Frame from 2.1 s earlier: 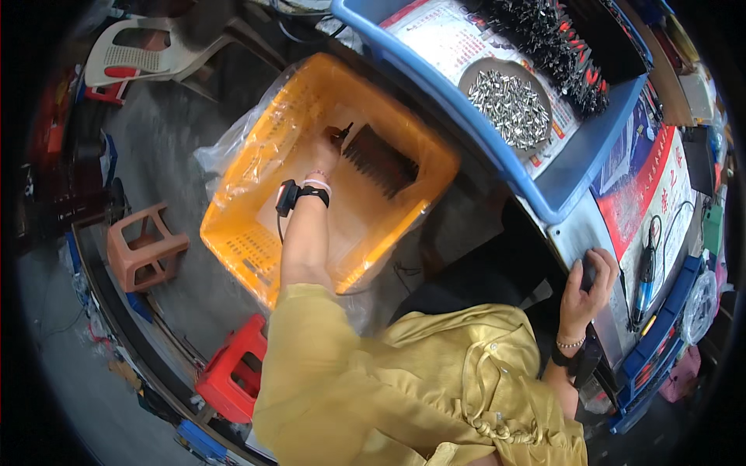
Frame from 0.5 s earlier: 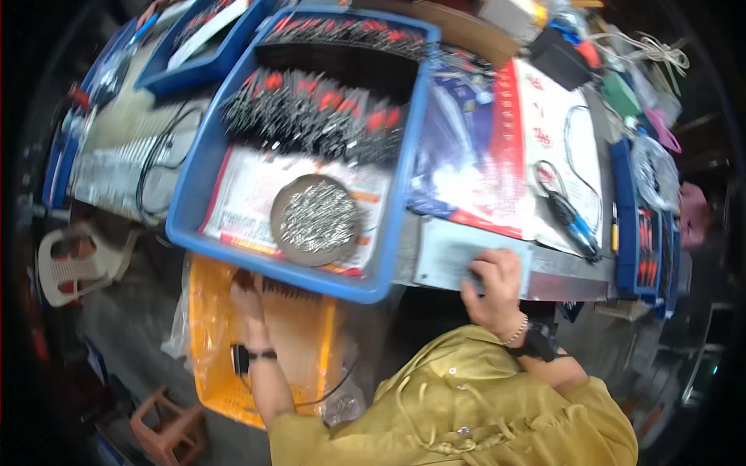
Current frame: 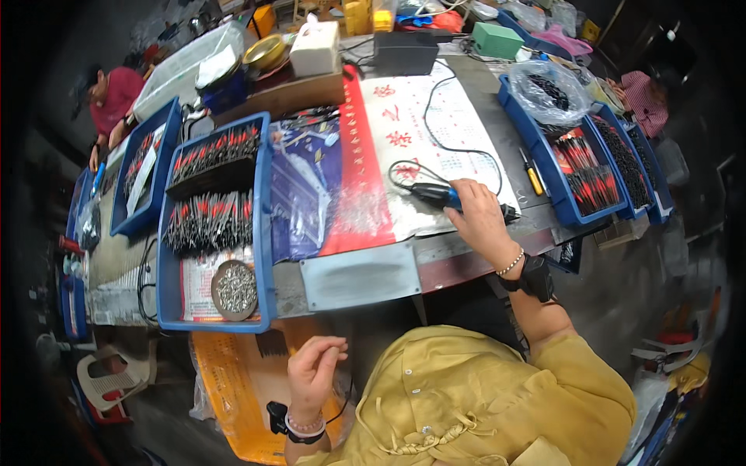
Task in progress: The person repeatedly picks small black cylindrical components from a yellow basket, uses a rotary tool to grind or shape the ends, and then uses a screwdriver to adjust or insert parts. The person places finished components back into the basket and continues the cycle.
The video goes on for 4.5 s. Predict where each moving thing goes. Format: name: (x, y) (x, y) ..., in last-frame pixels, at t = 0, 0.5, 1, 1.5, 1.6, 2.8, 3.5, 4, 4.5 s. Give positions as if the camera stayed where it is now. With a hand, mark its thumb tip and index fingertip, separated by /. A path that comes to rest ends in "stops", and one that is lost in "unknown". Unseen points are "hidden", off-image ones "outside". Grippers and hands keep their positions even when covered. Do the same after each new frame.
black and red drawing compass: hidden hidden hidden (307, 118) (296, 97) (432, 306) (437, 300) (441, 290) (443, 290)
blue and black electric screwdriver: (460, 200) (510, 203) (560, 230) (541, 231) (541, 230) (475, 273) (490, 273) (477, 285) (465, 277)
left hand: (332, 347)/(339, 340) (340, 164)/(342, 158) (308, 122)/(307, 113) (306, 111)/(305, 104) (303, 96)/(298, 90) (423, 283)/(443, 292) (431, 284)/(451, 291) (445, 293)/(455, 288) (447, 292)/(457, 290)
right hand: (450, 212)/(453, 187) (506, 232)/(506, 188) (558, 251)/(537, 214) (537, 261)/(514, 225) (537, 260)/(514, 224) (459, 298)/(455, 268) (463, 299)/(461, 267) (477, 320)/(486, 268) (468, 315)/(458, 259)

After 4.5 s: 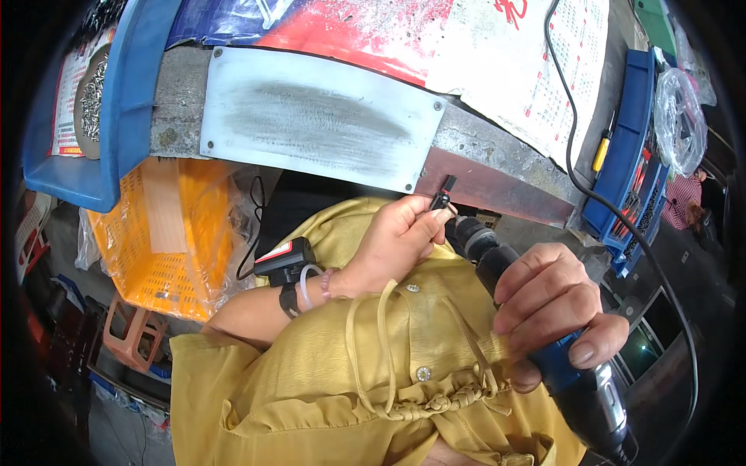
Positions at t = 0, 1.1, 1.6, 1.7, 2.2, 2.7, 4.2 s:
black and red drawing compass: (438, 204) (434, 205) (433, 210) (433, 211) (432, 205) (431, 205) (410, 218)
blue and black electric screwdriver: (545, 332) (548, 345) (542, 326) (544, 327) (564, 325) (558, 332) (533, 107)
left hand: (444, 214)/(455, 214) (437, 216)/(446, 222) (437, 221)/(445, 229) (438, 221)/(444, 230) (440, 216)/(446, 223) (440, 217)/(446, 221) (423, 213)/(440, 191)
right hand: (505, 385)/(585, 353) (495, 378)/(572, 338) (491, 360)/(557, 325) (495, 357)/(556, 321) (523, 382)/(615, 325) (518, 376)/(581, 329) (572, 119)/(590, 108)

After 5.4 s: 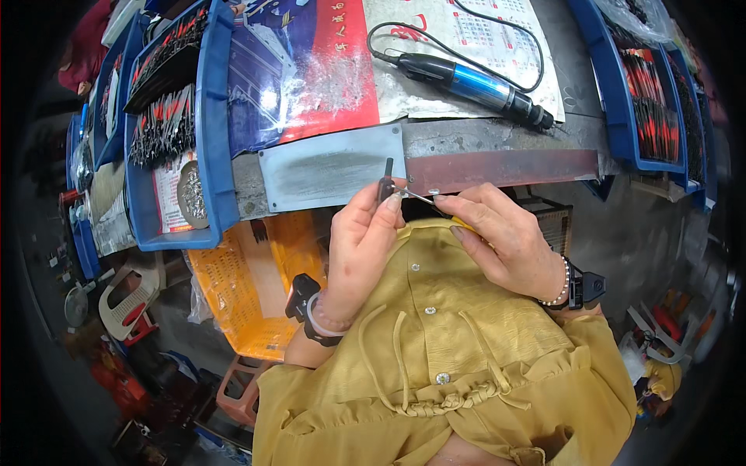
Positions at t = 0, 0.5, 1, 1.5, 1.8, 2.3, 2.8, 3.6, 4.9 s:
black and red drawing compass: (384, 196) (381, 196) (382, 193) (384, 198) (377, 194) (372, 195) (369, 198) stops
yellow-handled screwdriver: (449, 213) (446, 217) (440, 209) (429, 212) (417, 206) (430, 212) (433, 215) (440, 223) (435, 217)
left hand: (395, 200)/(405, 183) (390, 197)/(388, 181) (392, 197)/(394, 183) (390, 205)/(385, 185) (384, 199)/(376, 181) (379, 199)/(372, 183) (379, 202)/(390, 198) (381, 202)/(388, 194) (377, 206)/(376, 195)
right hand: (464, 231)/(444, 198) (455, 230)/(442, 198) (456, 231)/(442, 203) (441, 226)/(433, 203) (433, 223)/(422, 201) (423, 219)/(410, 208) (447, 240)/(429, 204) (448, 239)/(433, 209) (443, 238)/(420, 214)

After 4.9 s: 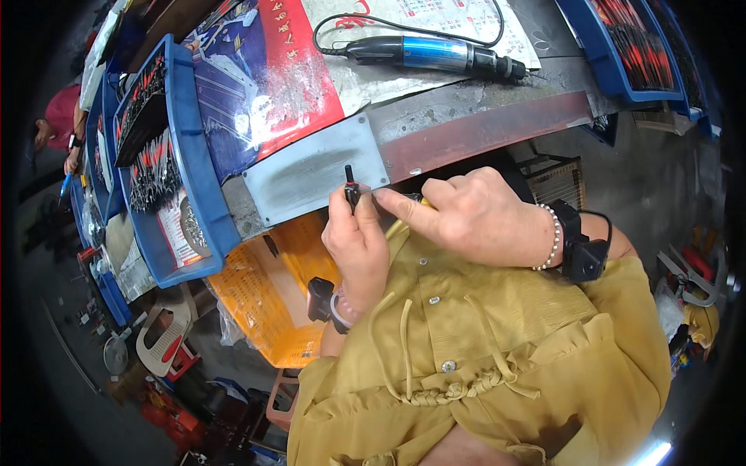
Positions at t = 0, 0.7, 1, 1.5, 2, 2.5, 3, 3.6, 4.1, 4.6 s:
black and red drawing compass: (352, 198) (352, 189) (354, 188) (352, 197) (403, 200) (412, 211) (408, 204) (409, 212) (408, 219) (404, 226)
yellow-handled screwdriver: (416, 199) (404, 180) (402, 183) (542, 74) (560, 34) stops
left hand: (363, 199)/(360, 189) (362, 187)/(357, 178) (364, 188)/(357, 177) (358, 193)/(364, 167) (405, 200)/(416, 185) (406, 221)/(410, 211) (402, 214)/(407, 208) (404, 224)/(409, 220) (403, 232)/(406, 227) (402, 231)/(408, 217)
right hand: (433, 218)/(402, 199) (414, 203)/(380, 184) (401, 192)/(383, 179) (527, 74)/(518, 44) (433, 233)/(426, 216) (408, 253)/(424, 256) (403, 245)/(422, 254) (405, 252)/(425, 259) stops

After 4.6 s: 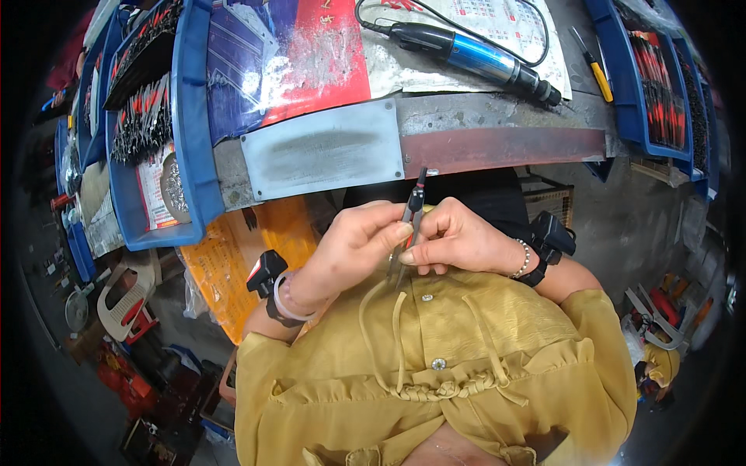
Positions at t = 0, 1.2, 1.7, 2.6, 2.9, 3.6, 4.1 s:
black and red drawing compass: (409, 225) (386, 216) (334, 198) (393, 188) (413, 211) (434, 231) (339, 252)
left hand: (408, 230)/(414, 216) (386, 232)/(382, 212) (331, 200)/(332, 186) (394, 204)/(383, 173) (418, 232)/(404, 178) (428, 245)/(425, 206) (341, 277)/(335, 243)
right hand: (405, 256)/(423, 266) (432, 195)/(425, 195) (385, 237)/(379, 221) (392, 193)/(398, 187) (420, 195)/(423, 197) (440, 202)/(437, 205) (346, 239)/(342, 225)

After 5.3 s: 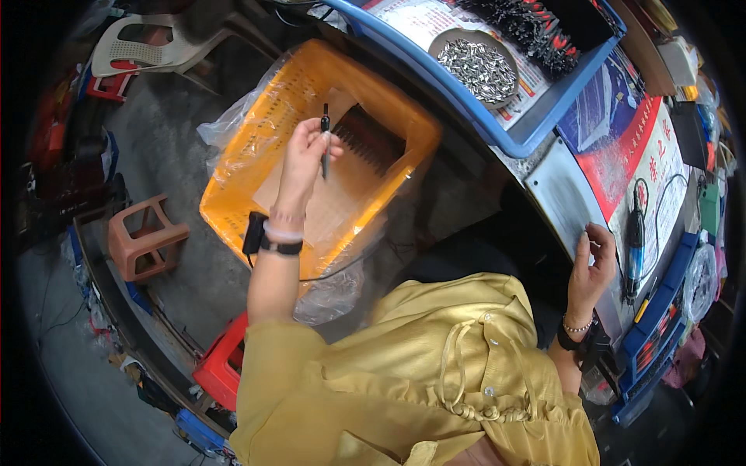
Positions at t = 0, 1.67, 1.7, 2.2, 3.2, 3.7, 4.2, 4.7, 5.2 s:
black and red drawing compass: (325, 142) (336, 125) (336, 124) (336, 125) (344, 119) (344, 119) hidden hidden hidden
left hand: (326, 135)/(327, 123) (341, 118)/(336, 120) (341, 118)/(336, 119) (336, 122)/(335, 120) (329, 153)/(329, 154) (542, 459)/outside unknown
right hand: (585, 236)/(589, 229) (574, 248)/(583, 241) (574, 248)/(583, 241) (575, 247)/(584, 240) (568, 231)/(576, 228) (581, 255)/(590, 249) (626, 301)/(632, 296) (624, 283)/(636, 275) (618, 270)/(637, 256)

